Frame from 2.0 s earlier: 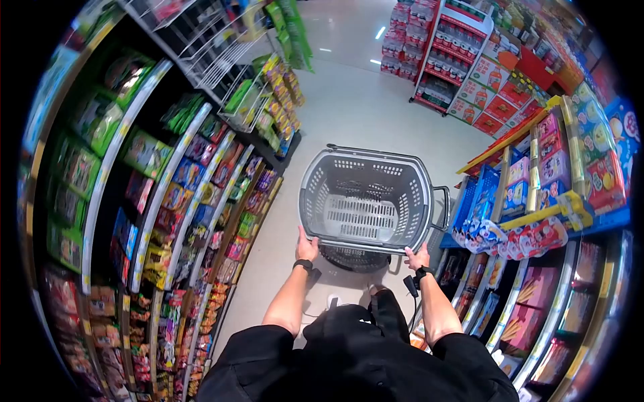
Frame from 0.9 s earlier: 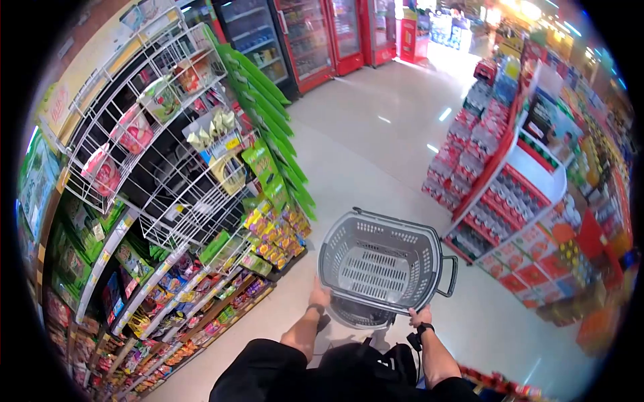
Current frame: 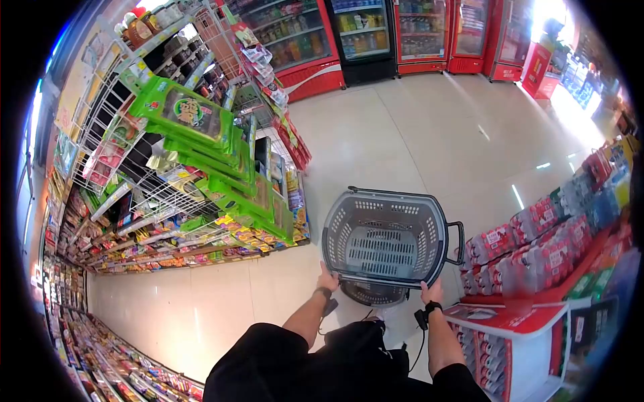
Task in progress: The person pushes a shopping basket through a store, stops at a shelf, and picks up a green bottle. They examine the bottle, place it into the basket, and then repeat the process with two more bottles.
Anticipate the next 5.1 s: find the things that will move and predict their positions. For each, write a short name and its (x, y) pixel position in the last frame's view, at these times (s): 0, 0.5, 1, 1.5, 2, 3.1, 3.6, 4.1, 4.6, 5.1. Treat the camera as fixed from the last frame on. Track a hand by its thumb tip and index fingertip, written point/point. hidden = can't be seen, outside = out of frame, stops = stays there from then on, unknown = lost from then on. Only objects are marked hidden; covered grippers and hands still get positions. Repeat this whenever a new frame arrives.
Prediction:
gray wheeled shopping basket: (384, 238) (390, 185) (380, 138) (360, 109) (341, 92) (296, 84) (272, 91) (252, 102) (236, 113) (224, 123)
left hand: (336, 274)/(319, 260) (355, 227)/(336, 219) (358, 176)/(339, 174) (349, 142)/(333, 144) (339, 119)/(326, 123) (313, 93)/(306, 100) (289, 94)/(287, 101) (268, 104)/(267, 111) (252, 116)/(256, 120) (237, 120)/(240, 123)
right hand: (421, 285)/(437, 275) (433, 217)/(445, 208) (423, 154)/(431, 149) (400, 113)/(406, 110) (376, 87)/(380, 86) (322, 70)/(320, 72) (293, 75)/(289, 78) (270, 82)/(265, 87) (242, 93)/(241, 95) (231, 105)/(225, 109)

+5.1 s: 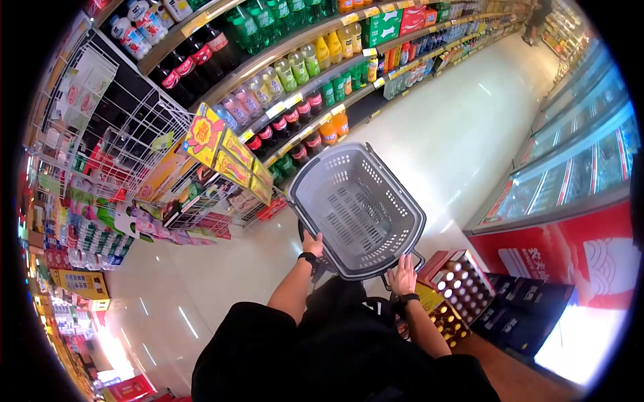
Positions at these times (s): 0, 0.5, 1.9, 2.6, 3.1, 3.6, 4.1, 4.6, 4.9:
gray wheeled shopping basket: (356, 211) (398, 176) (439, 123) (446, 106) (443, 106) (437, 98) (437, 89) (438, 92) (440, 81)
left hand: (319, 233)/(307, 229) (371, 199)/(359, 200) (429, 146)/(413, 152) (430, 123)/(426, 128) (433, 121)/(425, 129) (423, 112)/(414, 117) (422, 95)/(411, 99) (432, 98)/(424, 104) (431, 95)/(420, 100)
right hand: (389, 271)/(404, 254) (439, 223)/(451, 210) (483, 147)/(484, 138) (483, 137)/(486, 129) (480, 109)/(484, 103) (475, 103)/(477, 94) (473, 98)/(477, 92) (473, 95)/(479, 90) (472, 88)/(473, 80)

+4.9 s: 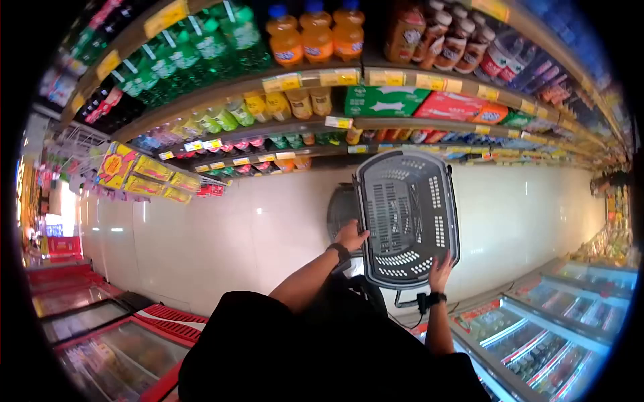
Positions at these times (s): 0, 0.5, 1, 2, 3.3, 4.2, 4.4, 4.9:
left hand: (367, 232)/(356, 224) (297, 256)/(293, 248) (251, 264)/(251, 256) (188, 210)/(193, 207) (188, 143)/(195, 143) (199, 145)/(206, 147) (200, 144)/(207, 147) (204, 140)/(211, 142)
right hand: (434, 259)/(449, 250) (391, 252)/(389, 246) (329, 275)/(328, 268) (261, 249)/(265, 243) (187, 233)/(199, 213) (221, 172)/(233, 182) (228, 170)/(236, 175) (135, 158)/(134, 144)

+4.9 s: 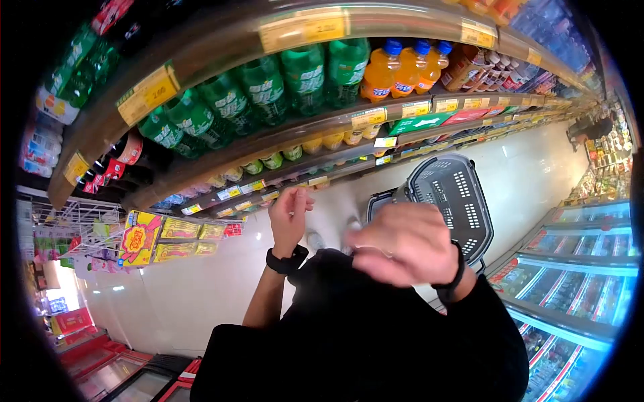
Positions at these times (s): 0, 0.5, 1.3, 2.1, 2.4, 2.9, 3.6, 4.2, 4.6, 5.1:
left hand: (302, 191)/(307, 191) (318, 182)/(321, 179) (301, 154)/(307, 149) (271, 109)/(274, 83) (306, 119)/(318, 103) (337, 96)/(332, 75) (334, 108)/(334, 90) (333, 107)/(336, 91) (332, 113)/(336, 97) (381, 183)/(387, 175)
right hand: (357, 254)/(354, 237) (500, 308)/(504, 295) (379, 115)/(376, 107) (375, 84)/(371, 72) (363, 64)/(373, 43) (346, 40)/(355, 28) (351, 57)/(371, 36) (342, 40)/(355, 28) (372, 57)/(391, 40) (407, 230)/(408, 225)

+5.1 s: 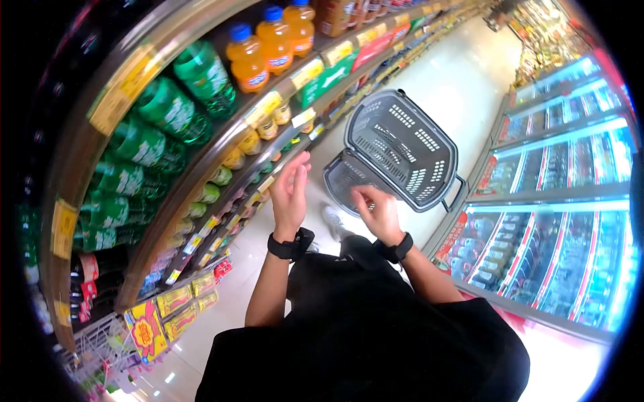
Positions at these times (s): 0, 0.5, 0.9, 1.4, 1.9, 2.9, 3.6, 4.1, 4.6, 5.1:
gray wheeled shopping basket: (401, 150) (401, 150) (401, 150) (403, 152) (408, 153) (414, 165) (410, 171) (398, 166) (391, 154) (382, 147)
left hand: (302, 167)/(306, 155) (380, 188)/(380, 182) (399, 215)/(393, 207) (379, 243)/(377, 237) (375, 243)/(371, 237) (384, 235)/(381, 230) (369, 240)/(368, 235) stops
right hand: (356, 195)/(355, 190) (397, 205)/(395, 204) (391, 201)/(386, 206) (397, 185)/(380, 194) (412, 185)/(402, 191) (442, 187)/(446, 199) (429, 197)/(437, 200) (422, 191)/(430, 191) (422, 172)/(428, 170) (411, 165)/(416, 165)

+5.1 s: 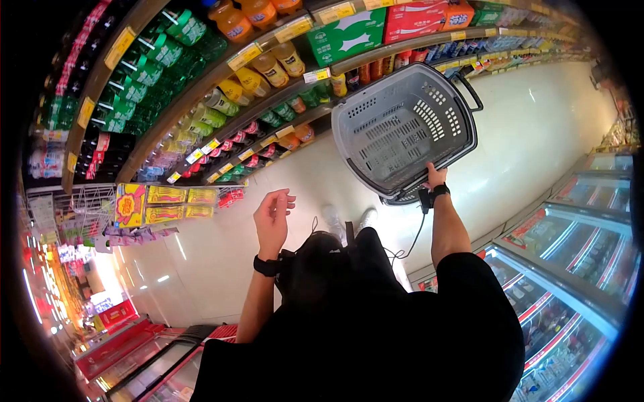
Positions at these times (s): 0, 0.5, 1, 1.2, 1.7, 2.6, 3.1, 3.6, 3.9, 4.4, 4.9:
left hand: (283, 196)/(288, 192) (268, 189)/(275, 186) (248, 168)/(255, 166) (246, 162)/(254, 161) (250, 156)/(258, 154) (217, 156)/(226, 152) (210, 156)/(218, 154) (188, 116)/(173, 103) (210, 105)/(190, 87) (218, 105)/(198, 88) (220, 105)/(200, 88)
right hand: (425, 161)/(435, 166) (404, 175)/(404, 181) (401, 174)/(401, 181) (402, 173)/(399, 178) (391, 172)/(394, 190) (298, 139)/(305, 150) (261, 142)/(268, 140) (232, 82)/(225, 60) (234, 83)/(226, 57) (237, 87)/(228, 59) (239, 87)/(229, 58)

